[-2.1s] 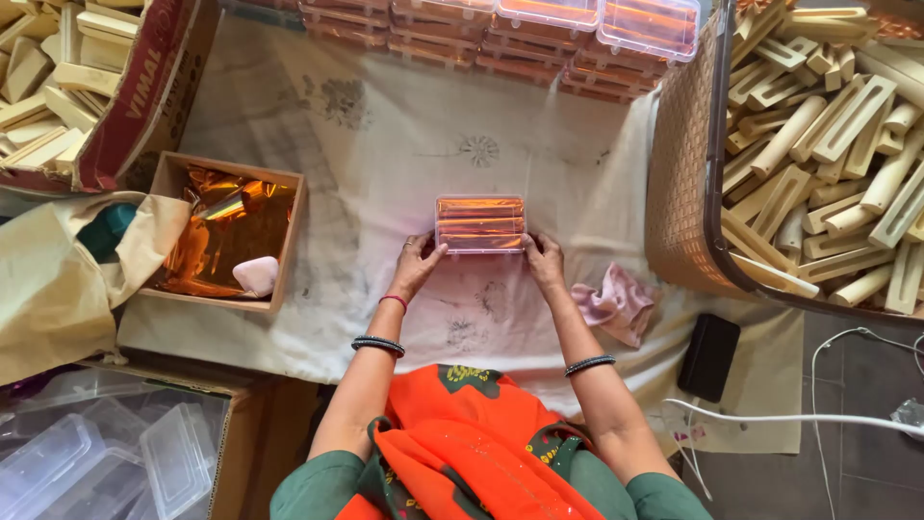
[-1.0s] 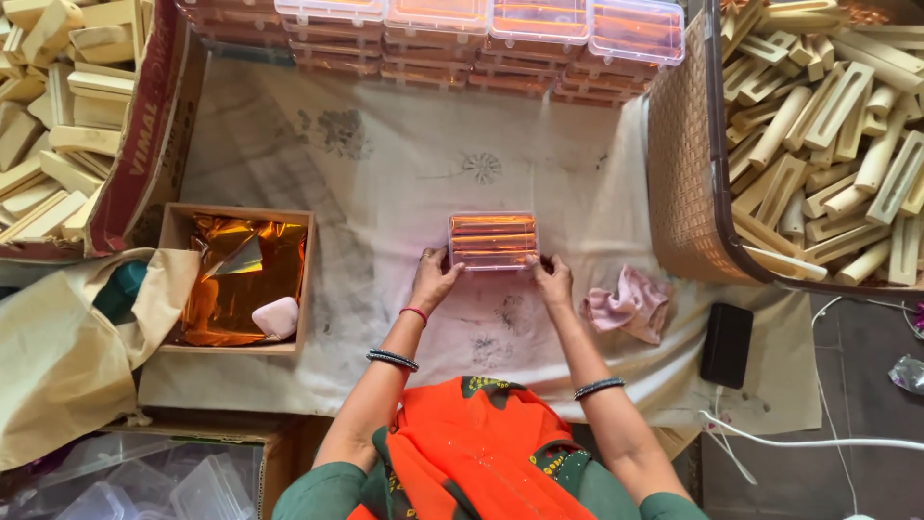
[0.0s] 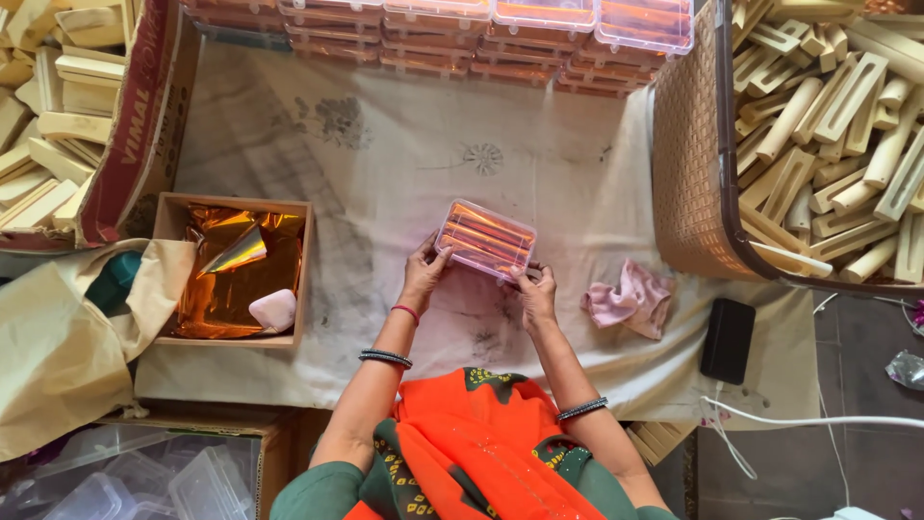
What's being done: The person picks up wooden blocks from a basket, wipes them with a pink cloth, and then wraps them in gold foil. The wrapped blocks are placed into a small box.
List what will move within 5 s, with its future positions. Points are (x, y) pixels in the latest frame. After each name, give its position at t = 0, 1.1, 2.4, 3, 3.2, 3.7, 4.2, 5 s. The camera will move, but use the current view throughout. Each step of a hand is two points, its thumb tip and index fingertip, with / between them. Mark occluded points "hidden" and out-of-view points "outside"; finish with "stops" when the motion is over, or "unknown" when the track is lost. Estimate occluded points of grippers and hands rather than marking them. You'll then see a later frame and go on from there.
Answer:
clear plastic box of foil-wrapped blocks: (485, 241) (492, 242) (353, 7) outside outside outside stops
left hand: (450, 247)/(442, 229) (460, 249)/(449, 228) (417, 273)/(399, 247) (419, 275)/(402, 248) (419, 273)/(401, 247) (417, 273)/(399, 247) (417, 272)/(400, 245) (416, 267)/(400, 239)
right hand: (514, 266)/(526, 262) (516, 276)/(524, 268) (398, 39)/(399, 34) outside outside outside (416, 117)/(418, 116) (645, 242)/(647, 233)

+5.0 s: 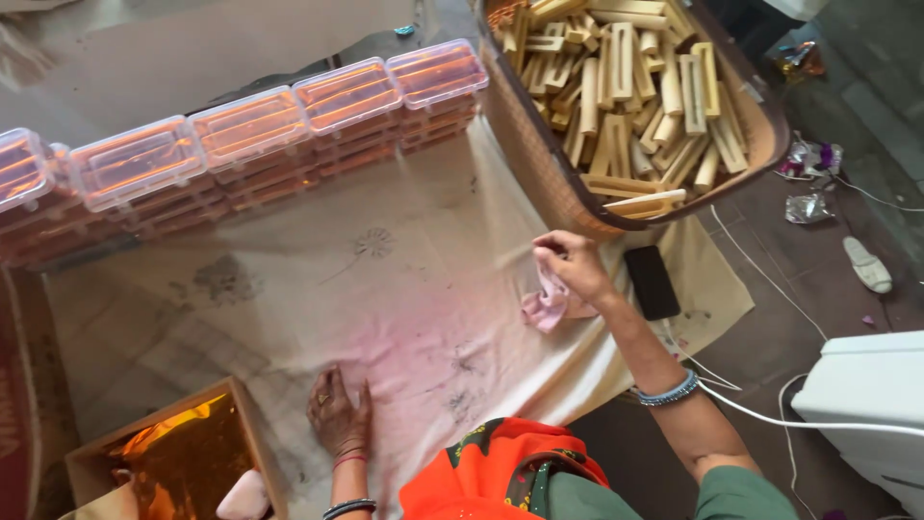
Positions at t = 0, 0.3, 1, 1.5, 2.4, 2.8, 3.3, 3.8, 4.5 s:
pink cloth: (550, 298) (566, 285) stops
slotted wooden block: (706, 79) (706, 79) (706, 79) (707, 63) (652, 99) (734, 88) (679, 117) (530, 235) (436, 337)
slotted wooden block: (690, 91) (690, 91) (690, 91) (690, 91) (690, 91) (730, 84) (653, 146) (538, 237) (473, 292)
left hand: (363, 382)/(335, 367) (349, 356)/(342, 356) (398, 328)/(412, 336) (400, 328)/(414, 338) (398, 323)/(413, 334) (402, 324)/(417, 336) (400, 323)/(415, 333) (438, 315)/(458, 308) (409, 334)/(437, 336)
right hand: (536, 253)/(534, 243) (650, 185)/(649, 180) (614, 183)/(608, 177) (703, 83)/(726, 69) (644, 124)/(661, 111) (717, 110)/(738, 108) (679, 154)/(693, 122) (526, 245)/(519, 233) (495, 265)/(506, 240)

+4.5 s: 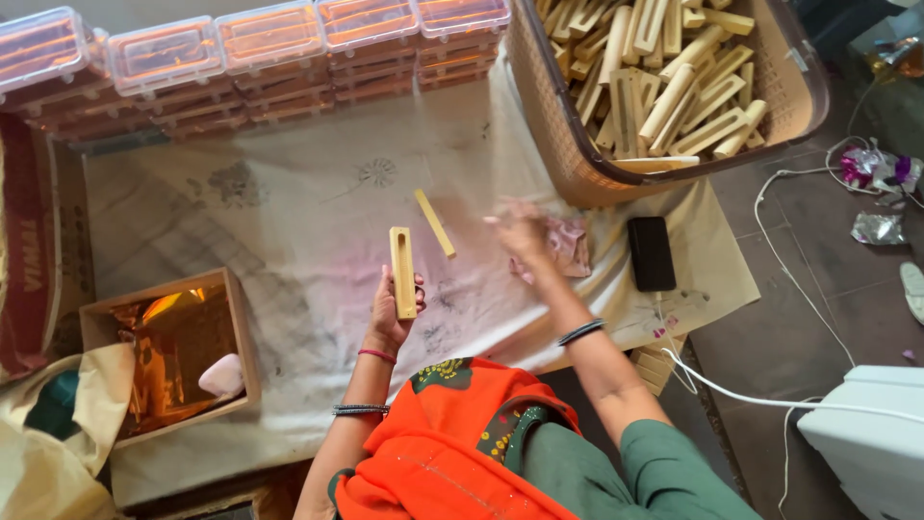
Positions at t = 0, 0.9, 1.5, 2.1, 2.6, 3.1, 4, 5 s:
pink cloth: (560, 248) (414, 270) (418, 267) (408, 280) (389, 222) (449, 230) (408, 282) (402, 295)
slotted wooden block: (403, 272) (411, 239) (411, 250) (391, 256) (390, 273) (419, 253) (376, 241) (385, 248)
left hand: (384, 267)/(411, 274) (398, 244)/(418, 248) (402, 254)/(420, 255) (363, 251)/(392, 235) (357, 258)/(392, 247) (402, 251)/(424, 264) (360, 239)/(388, 254) (383, 250)/(400, 255)
right hand: (486, 220)/(502, 197) (423, 284)/(413, 269) (429, 283)/(414, 276) (428, 298)/(413, 282) (384, 247)/(380, 224) (461, 236)/(453, 210) (414, 289)/(414, 272) (425, 295)/(412, 273)

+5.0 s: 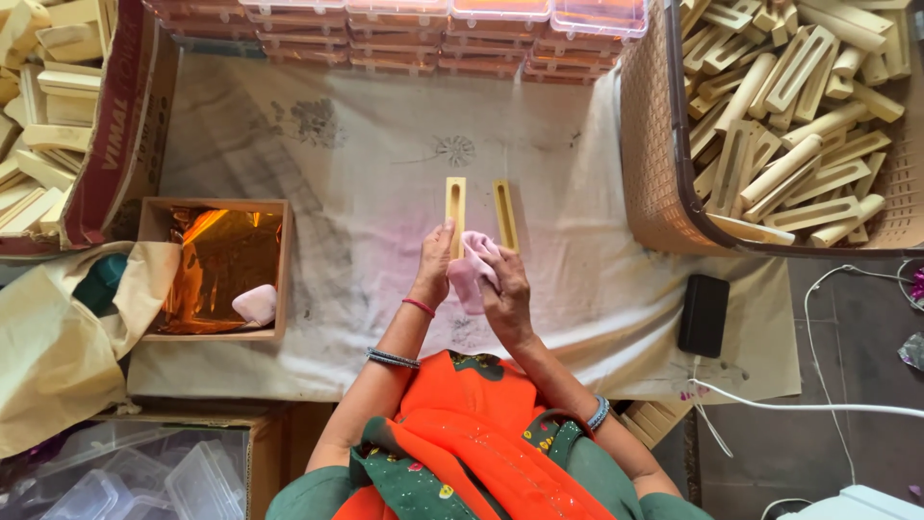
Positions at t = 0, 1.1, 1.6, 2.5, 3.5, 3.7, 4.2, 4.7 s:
pink cloth: (472, 269) (502, 241) (496, 178) (494, 225) (476, 251) (487, 215) (488, 203) (497, 225)
slotted wooden block: (455, 217) (460, 223) (478, 243) (480, 270) (467, 224) (471, 260) (474, 203) (460, 203)
left hand: (449, 219)/(463, 228) (455, 224)/(476, 228) (463, 230)/(484, 241) (480, 238)/(502, 256) (454, 221)/(482, 233) (467, 225)/(492, 249) (464, 210)/(486, 213) (447, 184)/(468, 207)
right hand: (485, 276)/(480, 250) (518, 232)/(523, 214) (489, 186)/(495, 161) (495, 187)/(492, 189) (468, 262)/(475, 230) (481, 202)/(483, 181) (473, 199)/(488, 176) (490, 227)/(489, 205)

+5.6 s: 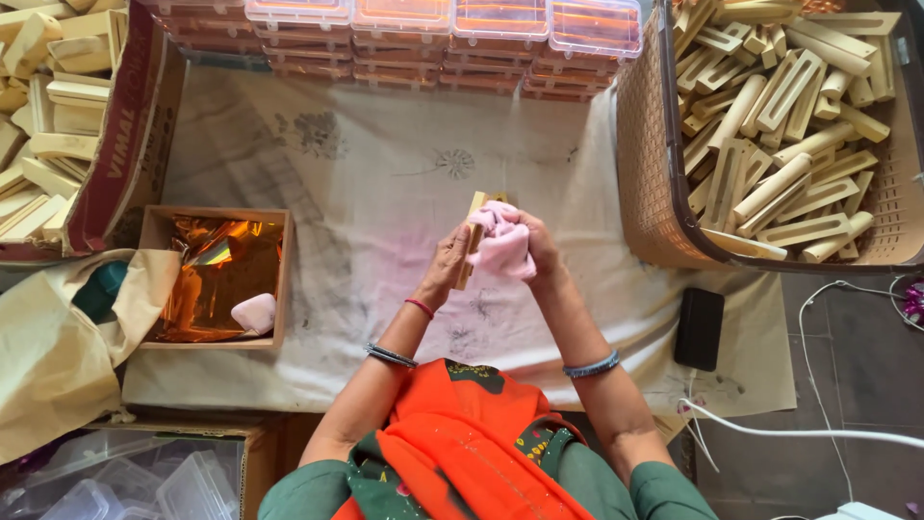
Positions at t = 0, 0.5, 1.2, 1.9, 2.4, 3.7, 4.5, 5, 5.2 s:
pink cloth: (504, 240) (473, 294) (492, 222) (468, 269) (485, 246) (487, 253) (463, 288) (487, 267) (500, 259)
slotted wooden block: (469, 240) (447, 224) (472, 250) (463, 205) (482, 226) (467, 223) (459, 226) (481, 239) (479, 257)
left hand: (467, 227)/(484, 222) (435, 209)/(453, 222) (477, 229)/(492, 233) (447, 207)/(462, 219) (466, 218)/(489, 232) (460, 216)/(473, 235) (449, 217)/(465, 229) (470, 230)/(486, 234) (487, 246)/(486, 260)
right hand: (505, 213)/(485, 210) (477, 284)/(463, 257) (488, 192)/(491, 177) (464, 263)/(460, 233) (479, 242)/(482, 217) (483, 246)/(477, 218) (462, 291)/(451, 263) (484, 255)/(484, 231) (499, 225)/(498, 209)

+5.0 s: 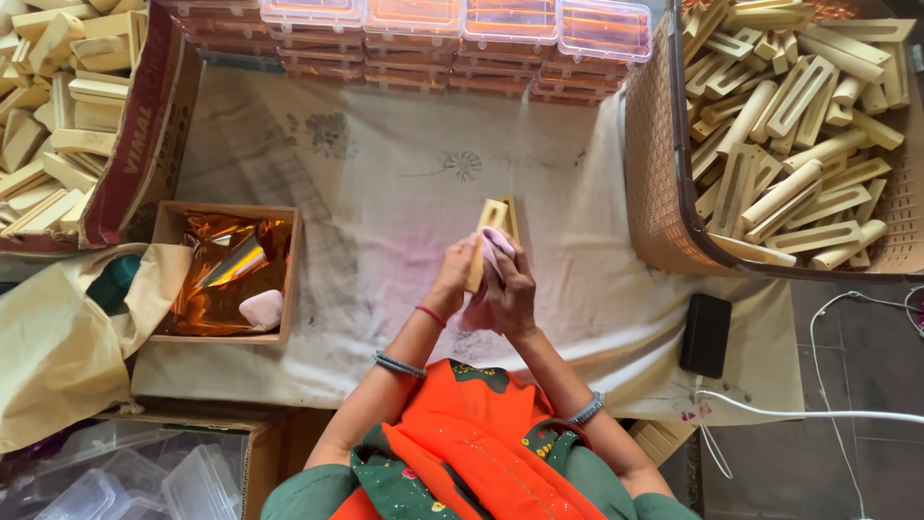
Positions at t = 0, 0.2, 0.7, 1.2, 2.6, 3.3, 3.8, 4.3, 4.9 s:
pink cloth: (491, 272) (503, 263) (515, 277) (477, 290) (477, 264) (463, 249) (471, 220) (557, 230) (548, 232)
slotted wooden block: (485, 243) (483, 261) (412, 239) (406, 234) stops
slotted wooden block: (510, 215) (510, 215) (505, 225) (467, 230) (468, 239) (480, 217) (486, 203) (432, 225) (432, 237)
left hand: (474, 235)/(490, 239) (490, 251)/(490, 265) (417, 258)/(406, 242) (466, 240)/(482, 246) (462, 234)/(476, 246) (436, 221)/(484, 220) (455, 220)/(489, 231) (434, 229)/(441, 224) (431, 238)/(440, 239)
right hand: (488, 259)/(488, 236) (503, 230)/(502, 214) (524, 244)/(529, 239) (478, 268)/(483, 253) (479, 279)/(473, 251) (464, 271)/(456, 241) (478, 236)/(468, 211) (580, 196)/(575, 185) (524, 244)/(532, 217)

